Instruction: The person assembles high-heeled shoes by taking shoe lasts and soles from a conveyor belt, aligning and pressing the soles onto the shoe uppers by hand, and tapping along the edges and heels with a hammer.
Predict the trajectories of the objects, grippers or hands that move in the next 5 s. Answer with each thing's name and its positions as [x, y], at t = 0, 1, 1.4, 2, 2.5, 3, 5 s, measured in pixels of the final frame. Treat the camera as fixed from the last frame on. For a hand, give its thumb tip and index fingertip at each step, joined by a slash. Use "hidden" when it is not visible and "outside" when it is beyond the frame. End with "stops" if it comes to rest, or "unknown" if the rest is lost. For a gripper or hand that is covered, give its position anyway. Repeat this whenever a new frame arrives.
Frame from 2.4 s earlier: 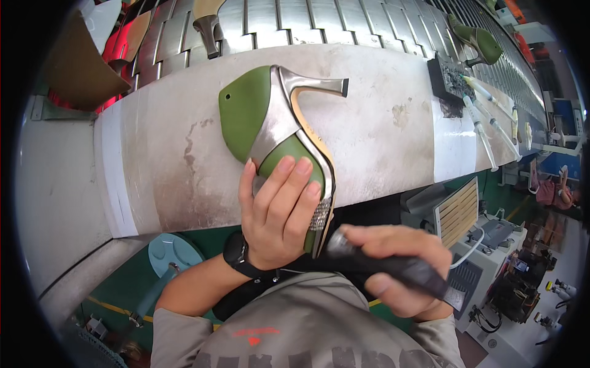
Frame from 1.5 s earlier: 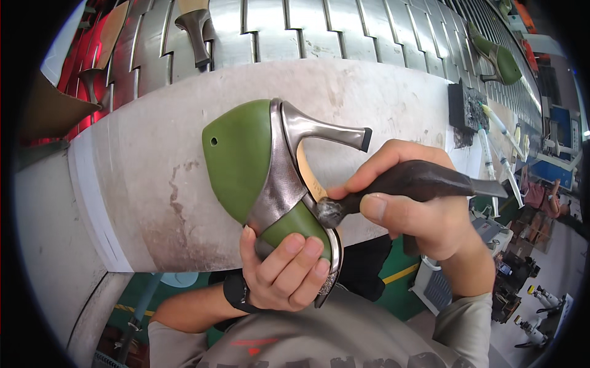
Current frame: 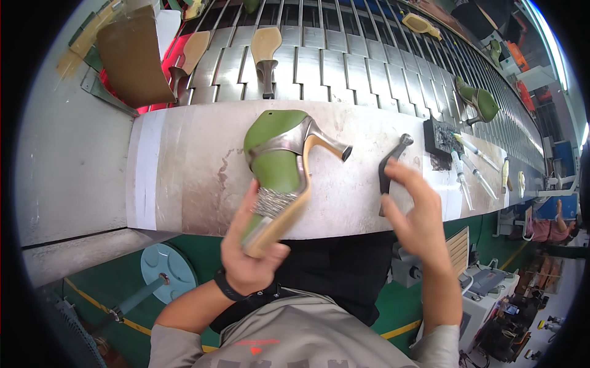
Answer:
green high-heeled shoe on last with silver straps: [280, 170] [389, 62] stops
tan sole with silver high heel: [266, 53] [313, 44] [337, 77] [350, 79] [350, 149] [321, 145] [265, 316]
green last with silver and rhinestone upper: [251, 5] [251, 5] outside [270, 7] [252, 162] [253, 178] [210, 286]
left hand: [284, 242]/[254, 191] [305, 77]/[328, 63] [261, 7]/outside [247, 26]/[246, 2] [237, 220]/[229, 184] [249, 199]/[230, 148] outside/[284, 216]
right hand: [392, 197]/[392, 168] [336, 101]/[349, 51] [326, 111]/[332, 101] [339, 95]/[343, 99] [364, 156]/[349, 156] [323, 158]/[327, 168] [290, 301]/[279, 307]

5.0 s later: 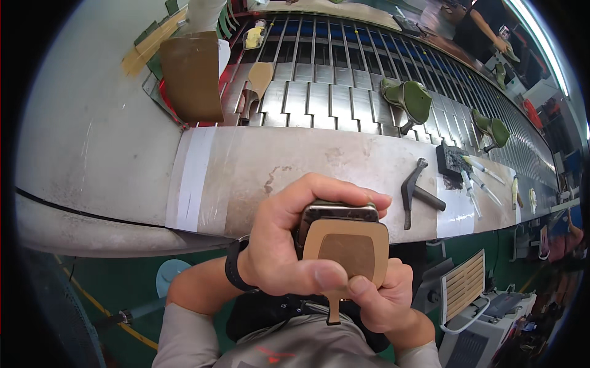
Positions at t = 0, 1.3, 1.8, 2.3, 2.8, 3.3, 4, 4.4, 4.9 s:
tan sole with silver high heel: [345, 262] [348, 267] [371, 236] [385, 222] [346, 271] [307, 283] [277, 265] [314, 219] [321, 218]
green last with silver and rhinestone upper: [332, 213] [328, 225] [315, 222] [316, 224] [339, 219] [314, 229] [311, 224] [336, 183] [339, 186]
left hand: [335, 288]/[360, 190] [345, 266]/[371, 211] [329, 143]/[387, 163] [370, 171]/[392, 137] [322, 234]/[347, 216] [311, 245]/[286, 228] [288, 234]/[266, 196] [293, 216]/[287, 189] [296, 215]/[303, 196]
right hand: [347, 274]/[334, 285] [354, 280]/[340, 292] [389, 233]/[351, 241] [406, 212]/[370, 215] [359, 275]/[332, 278] [303, 295]/[307, 294] [292, 278]/[305, 278] [329, 220]/[333, 213] [338, 220]/[337, 212]

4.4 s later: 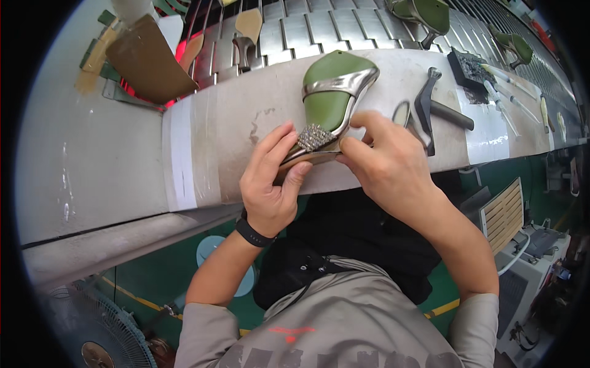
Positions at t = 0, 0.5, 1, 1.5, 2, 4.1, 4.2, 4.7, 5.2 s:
tan sole with silver high heel: [328, 156] [336, 154] [321, 156] [322, 160] [321, 158] [362, 133] [360, 133] [330, 159] [295, 160]
green last with silver and rhinestone upper: [330, 103] [334, 104] [335, 102] [336, 103] [335, 103] [346, 92] [330, 110] [298, 141] [277, 132]
left hand: [304, 158]/[289, 128] [308, 155]/[309, 132] [299, 145]/[303, 129] [302, 140]/[306, 125] [304, 155]/[306, 135] [344, 106]/[341, 82] [378, 68]/[356, 38] [318, 116]/[323, 92] [240, 96]/[314, 112]
right hand: [347, 154]/[350, 145] [358, 152]/[354, 143] [351, 155]/[344, 147] [348, 160]/[341, 150] [339, 154]/[347, 145] [400, 117]/[399, 110] [414, 101]/[407, 91] [337, 162]/[329, 116] [323, 168]/[306, 147]

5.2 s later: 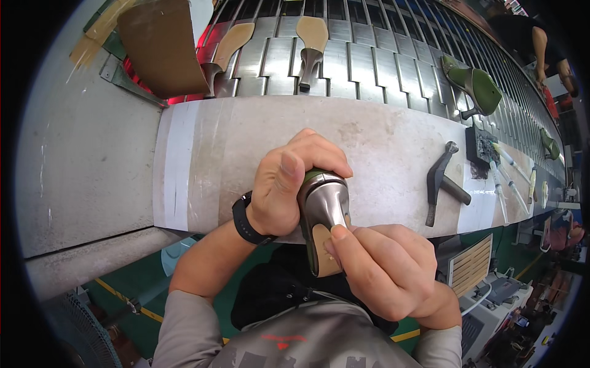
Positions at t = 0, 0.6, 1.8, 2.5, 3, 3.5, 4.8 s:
tan sole with silver high heel: [324, 234] [324, 230] [357, 210] [361, 209] [361, 207] [364, 205] [345, 217]
green last with silver and rhinestone upper: [309, 198] [310, 217] [329, 204] [335, 208] [336, 206] [338, 206] [347, 188]
left hand: [284, 154]/[343, 174] [311, 154]/[341, 164] [360, 110]/[360, 129] [365, 104]/[362, 124] [354, 93]/[364, 121] [355, 89]/[366, 124] [326, 237]/[327, 190]
right hand: [346, 242]/[341, 226] [345, 226]/[344, 210] [361, 191]/[375, 188] [348, 193]/[380, 197] [342, 186]/[351, 174] [345, 172]/[357, 177] [342, 222]/[358, 167]

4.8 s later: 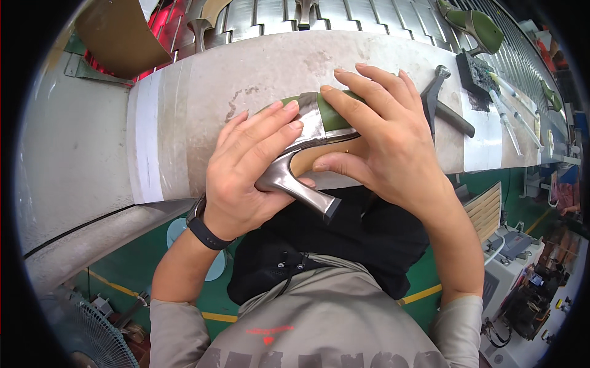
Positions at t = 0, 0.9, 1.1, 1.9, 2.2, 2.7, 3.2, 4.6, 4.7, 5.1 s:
dark cobbler's hammer: [434, 104] [434, 104] [434, 104] [434, 104] [434, 104] [434, 104] [434, 104] [434, 104] [446, 105] [444, 136]
tan sole with silver high heel: [327, 152] [309, 158] [306, 167] [387, 220] [369, 238] [373, 236] [381, 225] [380, 156] [386, 156] [396, 147]
green last with silver and rhinestone upper: [324, 117] [313, 102] [311, 104] [352, 213] [336, 236] [339, 234] [348, 219] [361, 136] [363, 134] [377, 133]
left hand: [311, 180]/[299, 120] [315, 163]/[309, 127] [320, 172]/[312, 134] [337, 243]/[323, 182] [346, 274]/[343, 221] [356, 266]/[346, 225] [360, 254]/[350, 199] [366, 159]/[359, 110] [367, 158]/[359, 109] [396, 159]/[393, 72]
right hand: [327, 160]/[333, 89] [320, 149]/[331, 135] [327, 146]/[332, 125] [379, 243]/[350, 212] [357, 267]/[337, 245] [357, 264]/[339, 246] [348, 265]/[336, 226] [425, 143]/[424, 116] [449, 117]/[449, 90] [441, 133]/[439, 105]

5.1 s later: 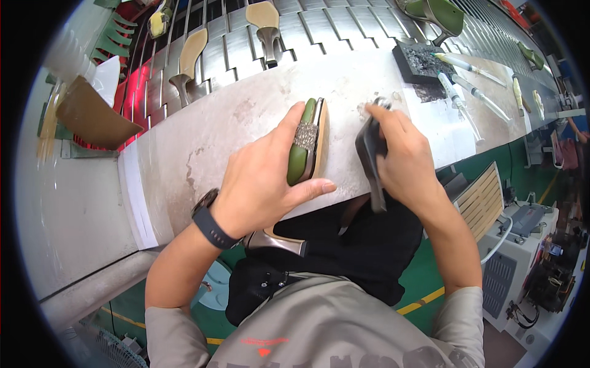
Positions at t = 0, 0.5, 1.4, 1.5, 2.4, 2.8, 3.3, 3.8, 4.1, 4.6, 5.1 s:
dark cobbler's hammer: [371, 149] [381, 169] [376, 109] [379, 120] [336, 247] [336, 247] [317, 256] [336, 237] [389, 157] [393, 108] [433, 344]
tan sole with silver high heel: [318, 175] [319, 165] [324, 162] [323, 164] [322, 171] [300, 194] [298, 198] [307, 189] [319, 176] [260, 130] [328, 215]
green last with silver and rhinestone upper: [295, 167] [296, 171] [298, 170] [298, 170] [296, 174] [278, 177] [280, 179] [279, 172] [298, 171] [218, 134] [248, 197]
left hand: [324, 185]/[300, 102] [315, 190]/[309, 100] [315, 199]/[306, 106] [316, 200]/[306, 106] [315, 195]/[303, 103] [284, 190]/[286, 145] [288, 187]/[283, 149] [294, 168]/[285, 133] [319, 189]/[296, 125] [300, 174]/[239, 53] [343, 213]/[337, 114]
right hand: [381, 141]/[369, 113] [368, 170]/[357, 150] [349, 119]/[342, 104] [348, 133]/[341, 112] [308, 233]/[313, 204] [310, 230]/[314, 202] [290, 252]/[289, 220] [297, 236]/[295, 205] [349, 152]/[347, 133] [369, 94]/[360, 90] [368, 347]/[387, 316]

